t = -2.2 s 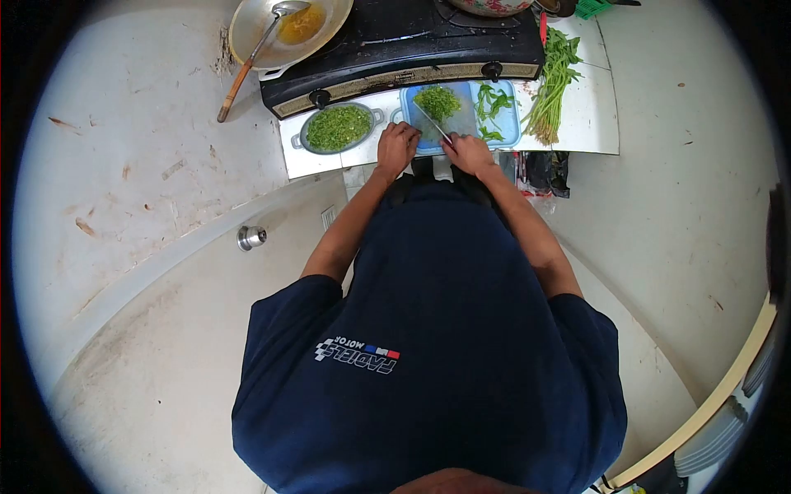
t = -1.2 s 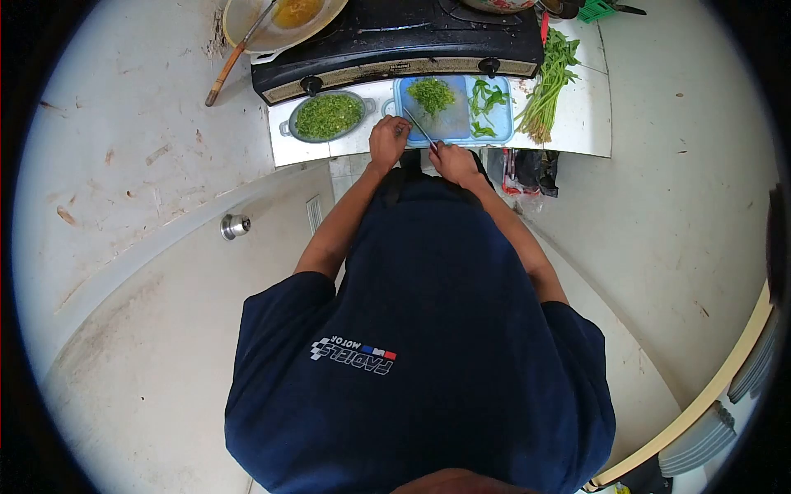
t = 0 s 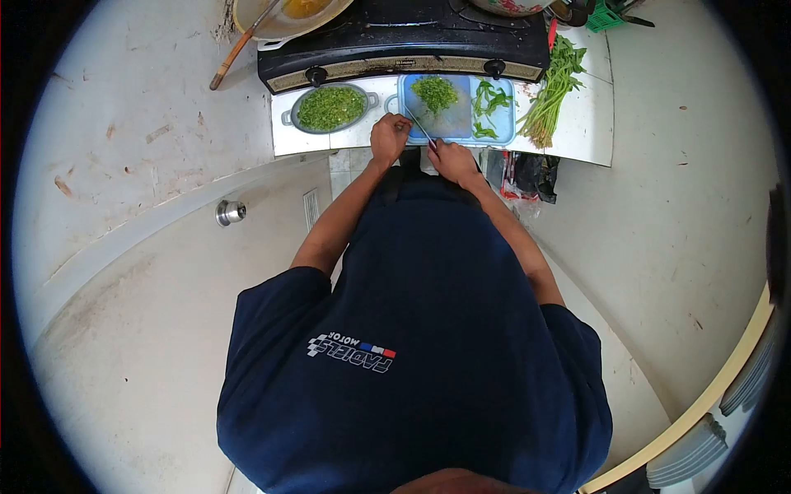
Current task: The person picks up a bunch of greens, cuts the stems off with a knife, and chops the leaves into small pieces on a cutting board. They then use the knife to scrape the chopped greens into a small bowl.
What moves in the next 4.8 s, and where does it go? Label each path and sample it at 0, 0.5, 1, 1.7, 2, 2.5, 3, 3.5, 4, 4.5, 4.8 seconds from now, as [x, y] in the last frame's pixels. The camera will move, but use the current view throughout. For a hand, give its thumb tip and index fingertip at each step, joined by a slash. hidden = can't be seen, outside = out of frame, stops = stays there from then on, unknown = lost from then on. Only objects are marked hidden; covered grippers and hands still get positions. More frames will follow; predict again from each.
kitchen knife with red handle: [424, 131] [422, 132] [421, 134] [422, 133] [421, 134] [423, 135] [422, 135] [434, 118] [429, 128] stops
right hand: [429, 151]/[440, 150] [428, 149]/[439, 149] [425, 149]/[436, 148] [426, 150]/[436, 147] [424, 145]/[434, 144] [427, 151]/[438, 149] [429, 152]/[439, 149] [442, 140]/[452, 136] [436, 150]/[447, 148] stops

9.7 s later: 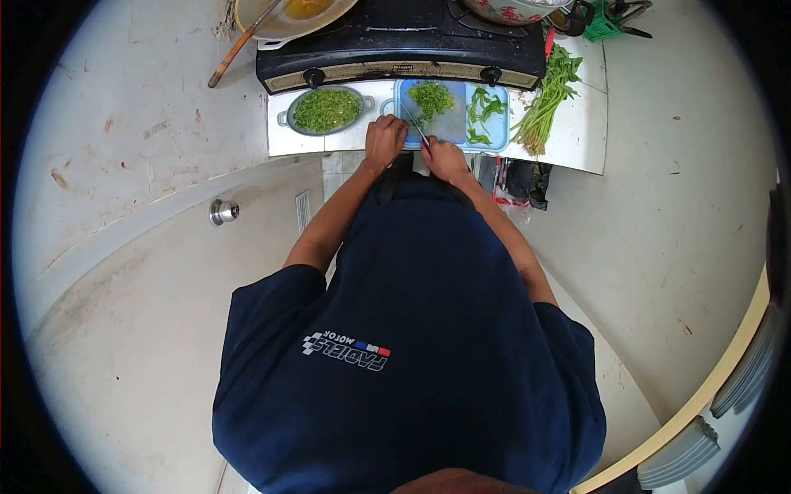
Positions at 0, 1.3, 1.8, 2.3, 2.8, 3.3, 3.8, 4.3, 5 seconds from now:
left hand: [405, 129]/[404, 126] [403, 130]/[404, 127] [401, 132]/[404, 129] [402, 131]/[402, 129] [405, 132]/[403, 130] [404, 128]/[403, 124] [404, 128]/[404, 126] [404, 131]/[405, 127] [392, 129]/[389, 126]

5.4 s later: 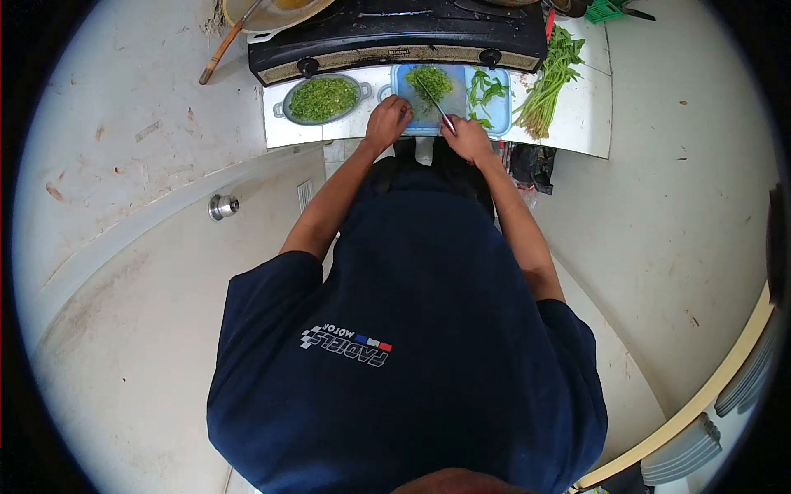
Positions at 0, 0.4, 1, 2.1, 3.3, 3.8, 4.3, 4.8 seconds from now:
kitchen knife with red handle: [440, 111] [434, 124] [437, 122] [429, 123] stops
right hand: [442, 127]/[450, 125] [436, 143]/[444, 142] [439, 142]/[447, 143] [433, 144]/[441, 143] stops

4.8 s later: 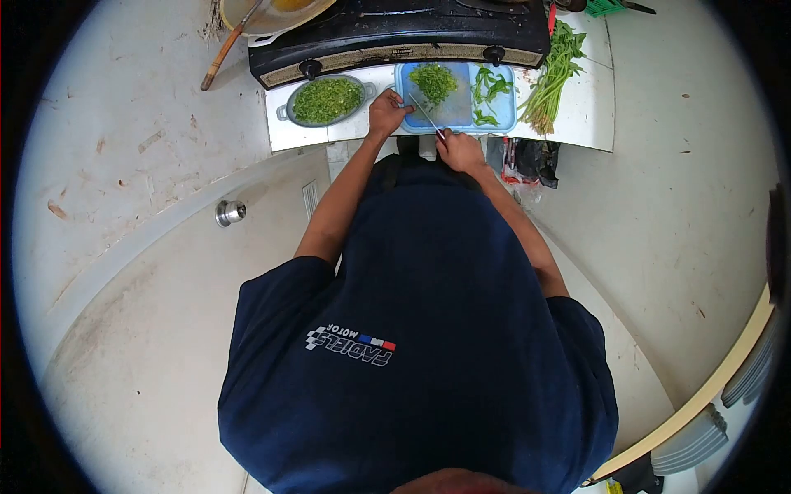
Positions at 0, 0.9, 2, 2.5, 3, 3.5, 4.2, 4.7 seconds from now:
kitchen knife with red handle: [430, 120] [428, 120] [427, 121] [436, 114] [448, 114] [448, 119] [449, 95] [460, 95]
left hand: [415, 110]/[399, 105] [415, 110]/[398, 105] [414, 109]/[399, 105] [408, 109]/[403, 96] [422, 109]/[430, 86] [400, 115]/[396, 94] [427, 113]/[423, 88] [426, 107]/[424, 88]
right hand: [438, 142]/[448, 139] [436, 142]/[445, 139] [433, 142]/[444, 140] [441, 132]/[452, 131] [456, 132]/[466, 129] [469, 130]/[473, 121] [462, 104]/[472, 102] [479, 106]/[486, 101]

